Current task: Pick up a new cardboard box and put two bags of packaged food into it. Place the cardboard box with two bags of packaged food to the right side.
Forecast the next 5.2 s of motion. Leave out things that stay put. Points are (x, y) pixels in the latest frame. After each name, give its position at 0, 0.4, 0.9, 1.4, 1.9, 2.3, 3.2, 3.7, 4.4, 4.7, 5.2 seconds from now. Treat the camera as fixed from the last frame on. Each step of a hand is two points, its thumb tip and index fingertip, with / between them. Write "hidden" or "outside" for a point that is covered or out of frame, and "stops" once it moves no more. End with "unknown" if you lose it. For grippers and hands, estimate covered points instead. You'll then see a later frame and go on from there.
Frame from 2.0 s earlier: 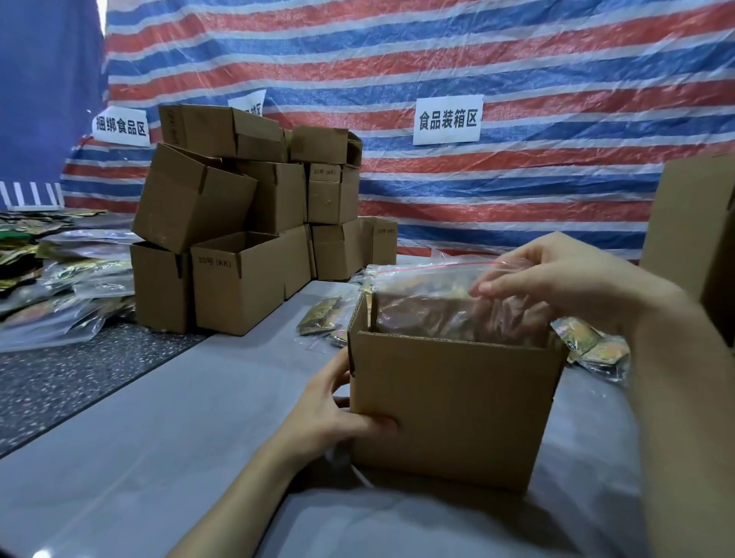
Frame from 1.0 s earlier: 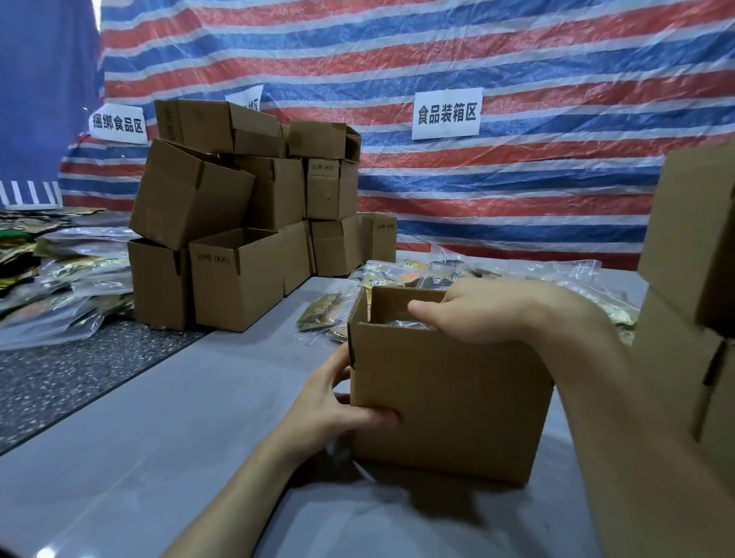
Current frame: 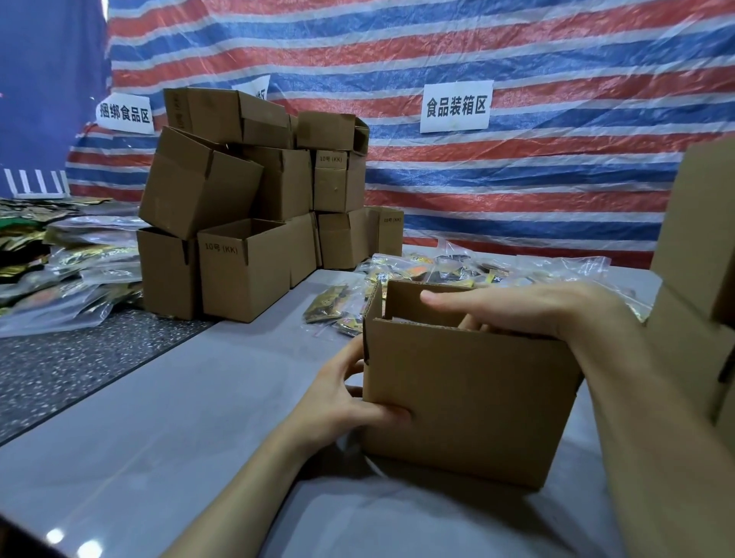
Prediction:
open brown cardboard box: (465, 389) (464, 388) (452, 370) (443, 370) (450, 332) (487, 333) (553, 440) (623, 432) (618, 421) (630, 430) (638, 402)
clear zip bag of snack packets: (413, 317) (410, 317) (413, 314) (416, 311) hidden hidden (606, 386) (646, 371) (635, 356) (648, 365) (653, 356)
left hand: (402, 416)/(399, 346) (407, 412)/(399, 344) (402, 400)/(393, 341) (397, 390)/(396, 359) (394, 299)/(398, 302) (447, 281)/(436, 298) (611, 357)/(608, 440) (622, 338)/(635, 383) (617, 330)/(630, 381) (619, 334)/(648, 394) (579, 333)/(570, 371)
right hand: (420, 289)/(446, 362) (431, 279)/(453, 330) (462, 277)/(470, 301) (485, 378)/(557, 286) (519, 364)/(649, 239) (704, 359)/outside outside outside outside outside outside

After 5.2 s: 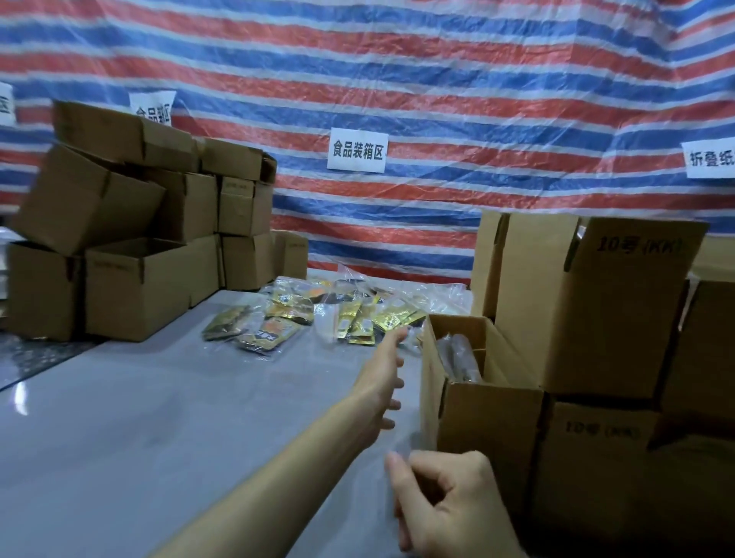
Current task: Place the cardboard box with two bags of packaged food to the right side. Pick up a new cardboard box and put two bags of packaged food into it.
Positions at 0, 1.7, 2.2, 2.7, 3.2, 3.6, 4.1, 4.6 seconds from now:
open brown cardboard box: (86, 199) hidden (81, 165) (192, 233) (243, 335) (214, 341) (203, 342) (227, 350)
right hand: (387, 456)/(402, 502) (278, 249)/(266, 275) (292, 237)/(279, 260) (304, 214)/(301, 225) (301, 294)/(298, 291) (316, 269)/(301, 292) (268, 369)/(262, 372) (340, 331)/(337, 328)

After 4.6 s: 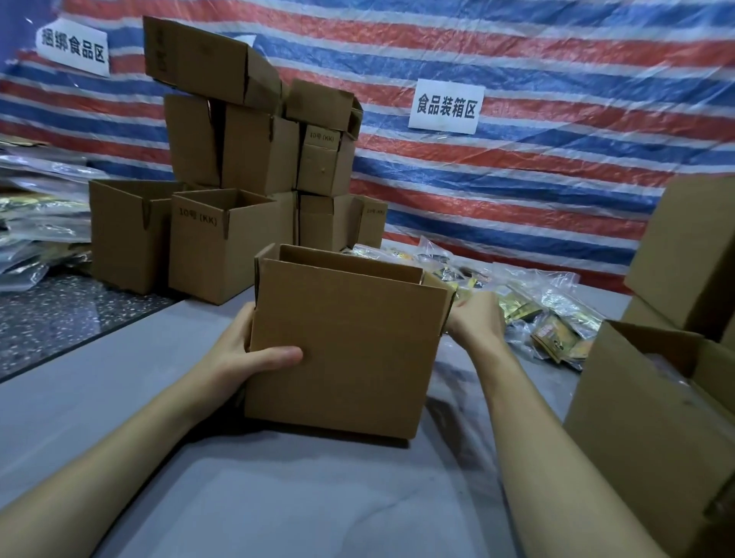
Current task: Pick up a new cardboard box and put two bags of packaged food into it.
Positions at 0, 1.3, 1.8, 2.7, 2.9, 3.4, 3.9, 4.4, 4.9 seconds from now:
open brown cardboard box: (347, 343) (357, 348) (381, 366) (402, 382) (398, 381) (398, 384) stops
clear zip bag of snack packets: hidden (453, 393) (491, 375) (453, 229) (441, 208) (398, 265) (399, 272) (433, 291) (463, 308)
left hand: (296, 355)/(290, 303) (317, 361)/(307, 310) (329, 386)/(324, 318) (337, 400)/(333, 317) (335, 399)/(332, 319) (336, 396)/(335, 324) (335, 400)/(336, 330) (340, 394)/(334, 327) (338, 393)/(336, 323)
right hand: (452, 322)/(450, 319) (436, 358)/(440, 356) (478, 266)/(485, 277) (437, 171)/(418, 117) (421, 152)/(421, 81) (427, 280)/(417, 288) (439, 266)/(427, 300) (427, 304)/(408, 314) (429, 291)/(419, 288)

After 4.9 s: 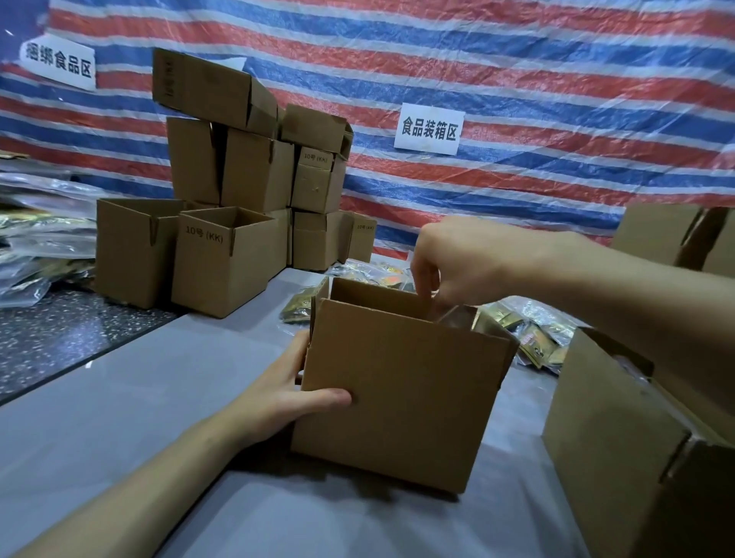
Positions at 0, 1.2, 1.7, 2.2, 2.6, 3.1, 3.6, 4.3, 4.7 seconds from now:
open brown cardboard box: (400, 389) (341, 335) (361, 344) (367, 351) (377, 367) (374, 372) (379, 378) (387, 379) (385, 383)
clear zip bag of snack packets: (441, 314) (441, 314) (455, 326) (469, 337) (467, 297) (496, 271) (486, 184) (407, 202) (399, 227)
left hand: (350, 394)/(342, 333) (313, 361)/(285, 301) (319, 371)/(302, 300) (323, 383)/(308, 306) (325, 397)/(315, 316) (325, 400)/(317, 329) (333, 405)/(324, 335) (337, 397)/(329, 332) (331, 402)/(329, 335)
right hand: (426, 302)/(418, 300) (433, 337)/(438, 340) unknown

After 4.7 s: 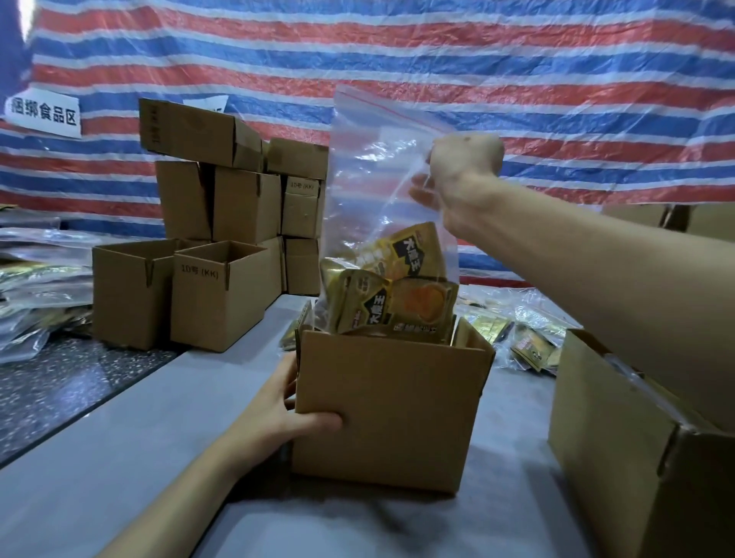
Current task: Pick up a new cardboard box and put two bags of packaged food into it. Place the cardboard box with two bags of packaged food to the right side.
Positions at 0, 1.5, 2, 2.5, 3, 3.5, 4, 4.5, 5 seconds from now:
open brown cardboard box: (643, 454) (643, 454) (643, 454) (643, 454) (643, 454) (643, 454) (643, 454) (710, 464) (705, 486)
open brown cardboard box: (388, 403) (389, 399) (389, 398) (389, 397) (390, 397) (449, 371) (502, 297) (542, 332) (542, 356)
clear zip bag of snack packets: (388, 247) (358, 313) hidden hidden hidden hidden hidden hidden hidden
left hand: (337, 427)/(329, 360) (338, 421)/(332, 359) (338, 418)/(332, 359) (338, 419)/(331, 356) (341, 421)/(331, 362) (408, 398)/(374, 388) (500, 350)/(470, 329) (617, 447)/(559, 370) (603, 461)/(552, 384)
right hand: (440, 159)/(430, 153) (405, 322)/(388, 338) (365, 292)/(382, 353) (353, 311)/(365, 372) (389, 334)/(404, 358) (488, 353)/(515, 349) (507, 278)/(529, 268) (545, 303)/(550, 297) (549, 333)/(552, 313)

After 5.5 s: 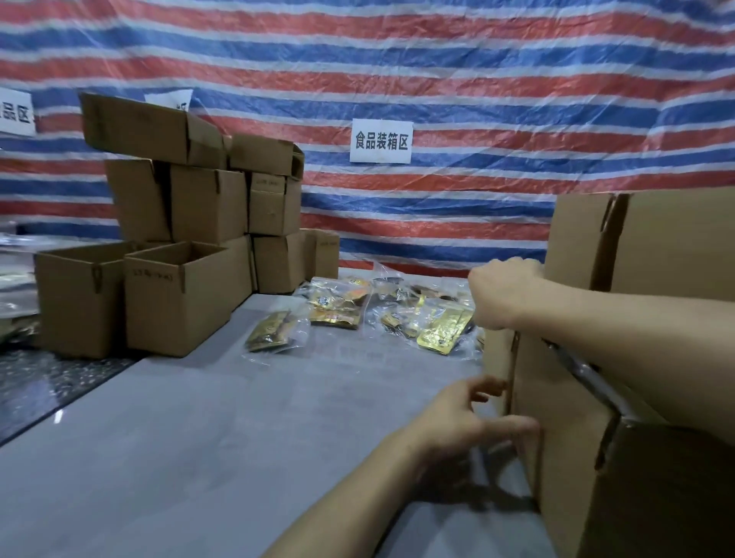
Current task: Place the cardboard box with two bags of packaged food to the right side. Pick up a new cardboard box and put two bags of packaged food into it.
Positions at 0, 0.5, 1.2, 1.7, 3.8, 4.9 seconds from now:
open brown cardboard box: (614, 460) (523, 391) stops
open brown cardboard box: (500, 359) (501, 334) stops
open brown cardboard box: (177, 297) (177, 297) (190, 297) (225, 352) (297, 362) (299, 365)
clear zip bag of snack packets: (273, 331) (273, 331) (273, 331) (273, 331) hidden (368, 292)
left hand: (532, 423)/(507, 386) (257, 366)/(261, 366) (197, 278)/(187, 273) (221, 310)/(209, 315) (266, 376)/(235, 320) (265, 374)/(238, 331)
right hand: (489, 298)/(489, 299) (298, 294)/(298, 293) (311, 312)/(309, 312) (302, 280)/(309, 291) (369, 315)/(372, 309) (388, 270)/(370, 268)

